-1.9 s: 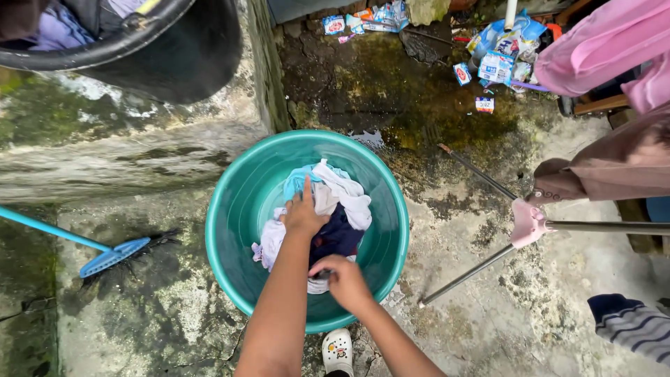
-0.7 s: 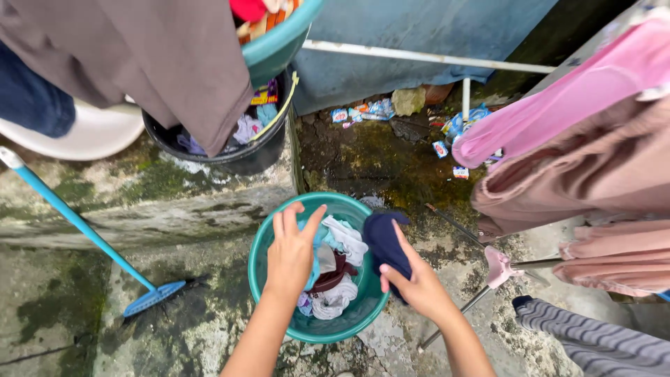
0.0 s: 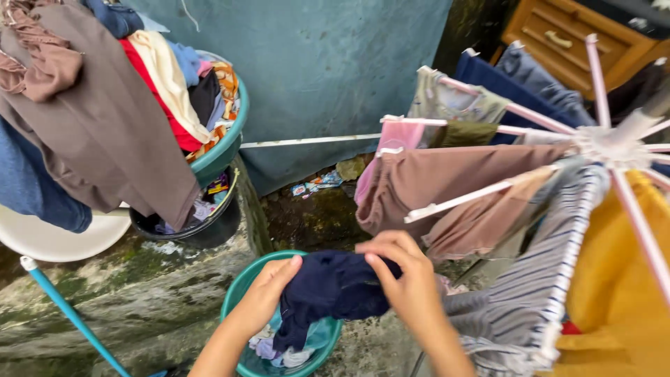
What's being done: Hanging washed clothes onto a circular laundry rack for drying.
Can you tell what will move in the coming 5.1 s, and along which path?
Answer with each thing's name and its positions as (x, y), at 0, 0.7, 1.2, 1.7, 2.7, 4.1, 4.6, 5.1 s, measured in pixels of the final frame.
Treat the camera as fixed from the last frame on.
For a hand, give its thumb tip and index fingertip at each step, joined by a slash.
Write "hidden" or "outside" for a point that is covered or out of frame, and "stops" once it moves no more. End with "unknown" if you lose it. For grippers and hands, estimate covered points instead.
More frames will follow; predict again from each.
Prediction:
navy underwear: (333, 287) (356, 289) (398, 248) (478, 217) (533, 215) stops
turquoise underwear: (314, 333) (287, 337) (358, 311) (356, 277) (306, 309) (428, 243) (467, 224) (406, 270)
left hand: (298, 258)/(319, 276) (269, 254)/(259, 269) (358, 222)/(363, 209) (419, 196)/(411, 189) (325, 240)/(346, 266) (447, 213)/(438, 203) (431, 230)/(444, 213) (414, 237)/(419, 232)
right hand: (367, 259)/(365, 249) (429, 251)/(404, 258) (419, 210)/(401, 214) (500, 181)/(507, 181) (360, 221)/(367, 218) (480, 201)/(492, 197) (440, 222)/(472, 215) (428, 241)/(462, 226)

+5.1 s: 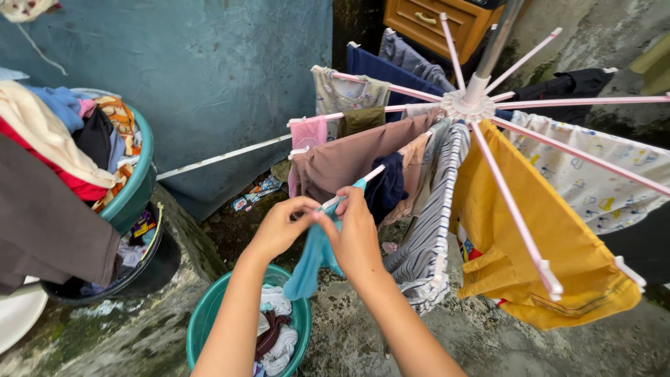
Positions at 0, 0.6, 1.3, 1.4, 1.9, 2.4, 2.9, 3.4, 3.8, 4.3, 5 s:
pink rotary drying rack: (468, 106) (468, 105) (461, 106) (465, 104) (465, 85) stops
turquoise underwear: (322, 246) (342, 80) stops
grey-beige underwear: hidden hidden hidden hidden hidden (237, 337) (241, 328) (239, 336) (294, 344) (332, 223) (411, 161)
left hand: (315, 217)/(319, 210) (381, 228)/(378, 216) (401, 169)/(388, 141) (413, 177)/(399, 144) (274, 233)/(259, 203) (230, 363)/(229, 362) (233, 333)/(227, 341) (227, 320)/(230, 300) (248, 345)/(256, 334) (333, 210)/(323, 184) (421, 127)/(417, 116)
right hand: (317, 217)/(340, 195) (563, 186)/(561, 173) (437, 191)/(452, 207) (426, 191)/(451, 202) (269, 286)/(256, 270) (274, 330)/(253, 314) (270, 342)/(257, 323) (245, 317)/(235, 318) (293, 315)/(281, 321) (364, 185)/(340, 164) (443, 107)/(434, 105)

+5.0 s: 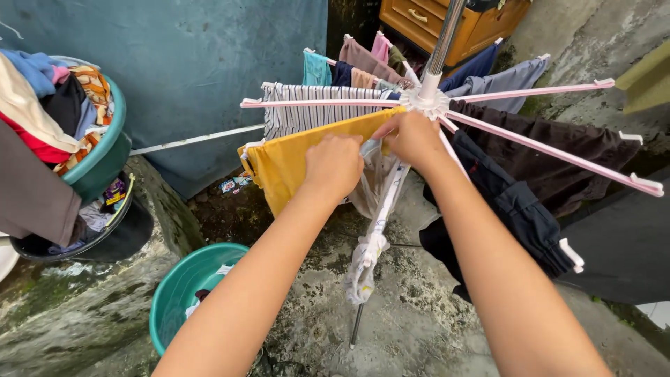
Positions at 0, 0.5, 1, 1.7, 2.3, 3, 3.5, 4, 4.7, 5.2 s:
grey-beige underwear: (372, 178) (357, 187) (239, 214) stops
white tank top: (219, 295) (219, 295) (219, 295) (219, 295) (219, 295) (219, 295) (219, 295) (225, 306) (129, 292) (76, 287)
white tank top: hidden hidden hidden hidden hidden hidden (231, 343) (236, 323) (201, 258) (153, 319)
maroon bra: (202, 297) (202, 297) (202, 297) (202, 297) (198, 326) (183, 309) (172, 337) (183, 330) (145, 325) (145, 325)
left hand: (357, 157)/(357, 144) (376, 168)/(380, 144) (166, 256)/(171, 227) (184, 364)/(185, 360) (184, 359)/(188, 355) (159, 320)/(164, 313) (178, 356)/(143, 347) (195, 350)/(188, 340) (138, 265)/(149, 261) (64, 238)/(96, 241)
right hand: (390, 135)/(381, 132) (403, 144)/(397, 129) (208, 298)/(196, 290) (216, 357)/(222, 350) (197, 348)/(196, 339) (213, 275)/(209, 270) (230, 345)/(238, 332) (232, 320)/(237, 306) (204, 237)/(195, 240) (158, 251)/(156, 241)

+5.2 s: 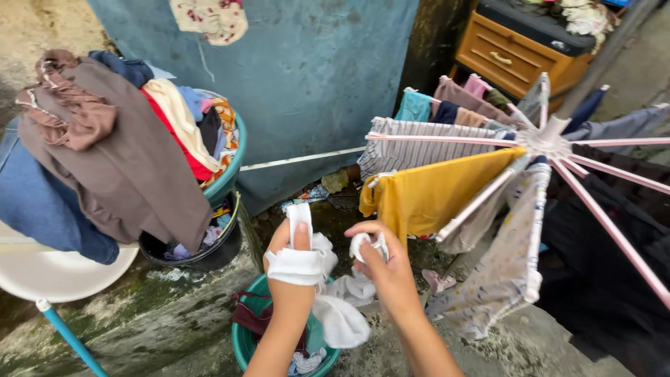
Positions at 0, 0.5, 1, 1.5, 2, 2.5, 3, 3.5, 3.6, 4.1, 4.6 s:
white tank top: (306, 264) (375, 250) (419, 231) (389, 266) (419, 267) (412, 247) (427, 254) (485, 241) (513, 221) stops
white tank top: (354, 298) (412, 332) (460, 281) (470, 298) (460, 285) (445, 290) (475, 272) (529, 192) (533, 189) (505, 272) (513, 290)
left hand: (304, 225)/(313, 231) (367, 218)/(362, 217) (354, 199)/(369, 207) (340, 198)/(349, 211) (392, 244)/(399, 233) (370, 254)/(366, 216) (386, 229)/(388, 223) (476, 180)/(475, 187) (485, 178)/(487, 168) (497, 185)/(524, 195) (447, 215)/(455, 212)
right hand: (360, 244)/(353, 236) (395, 257)/(397, 248) (464, 193)/(431, 197) (456, 215)/(439, 224) (450, 211)/(447, 219) (471, 199)/(470, 209) (470, 196)/(469, 203) (542, 143)/(526, 153) (548, 141)/(524, 147) (582, 173)/(548, 193) (573, 307)/(544, 261)

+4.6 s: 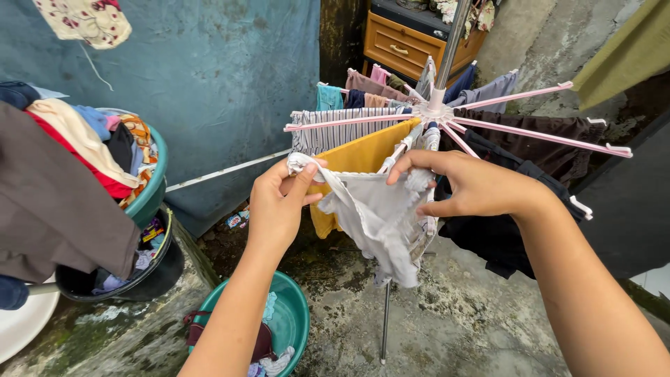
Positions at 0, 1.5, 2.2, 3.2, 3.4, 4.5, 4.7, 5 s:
pink rotary drying rack: (433, 112) (433, 112) (433, 112) (433, 112) (433, 112) (423, 118) stops
white tank top: (396, 159) (396, 159) (396, 159) (396, 159) (362, 174) (365, 158) stops
white tank top: (375, 215) (316, 219) (355, 190) (340, 191) (333, 196) (336, 174) stops
left hand: (313, 165)/(323, 163) (291, 213)/(299, 209) (310, 168)/(322, 158) (351, 190)/(348, 185) (348, 194)/(346, 189) (309, 181)/(320, 179) (291, 169)/(303, 168) (301, 171)/(307, 167)
right hand: (418, 216)/(392, 186) (349, 181)/(347, 198) (394, 160)/(400, 153) (377, 170)/(376, 164) (381, 172)/(379, 162) (470, 200)/(473, 189) (422, 203)/(434, 209) (388, 200)/(397, 204)

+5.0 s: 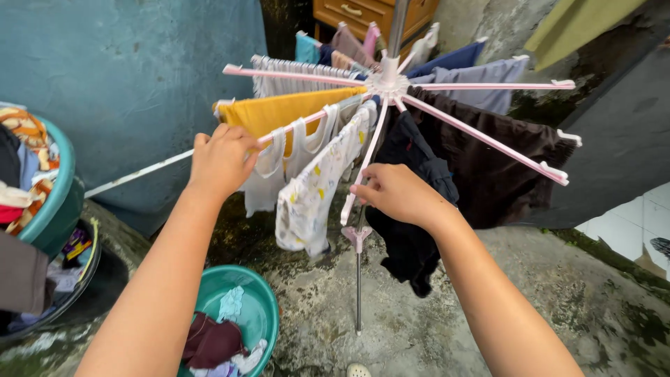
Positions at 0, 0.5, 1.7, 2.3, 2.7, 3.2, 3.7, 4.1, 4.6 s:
pink rotary drying rack: (387, 85) (397, 69) stops
mint green underwear: (230, 303) (230, 303) (253, 318) (241, 312) (204, 327) (291, 248) (337, 271) (378, 258) (371, 216)
bundle of lilac, purple and blue underwear: (218, 370) (218, 370) outside (204, 346) (179, 313) (274, 284) (284, 300) (315, 299) (228, 304)
left hand: (247, 159)/(254, 153) (270, 184)/(275, 161) (233, 372)/(215, 361) (183, 357)/(185, 322) (135, 320)/(163, 293) (154, 297)/(149, 268) (275, 274)/(265, 234) (318, 269)/(305, 249) (247, 239)/(228, 227)
right hand: (352, 191)/(364, 192) (307, 207)/(322, 153) (253, 323)/(245, 314) (231, 307)/(233, 305) (164, 359)/(161, 318) (256, 248)/(268, 261) (312, 260)/(278, 206) (330, 246)/(327, 224) (348, 153)/(311, 173)

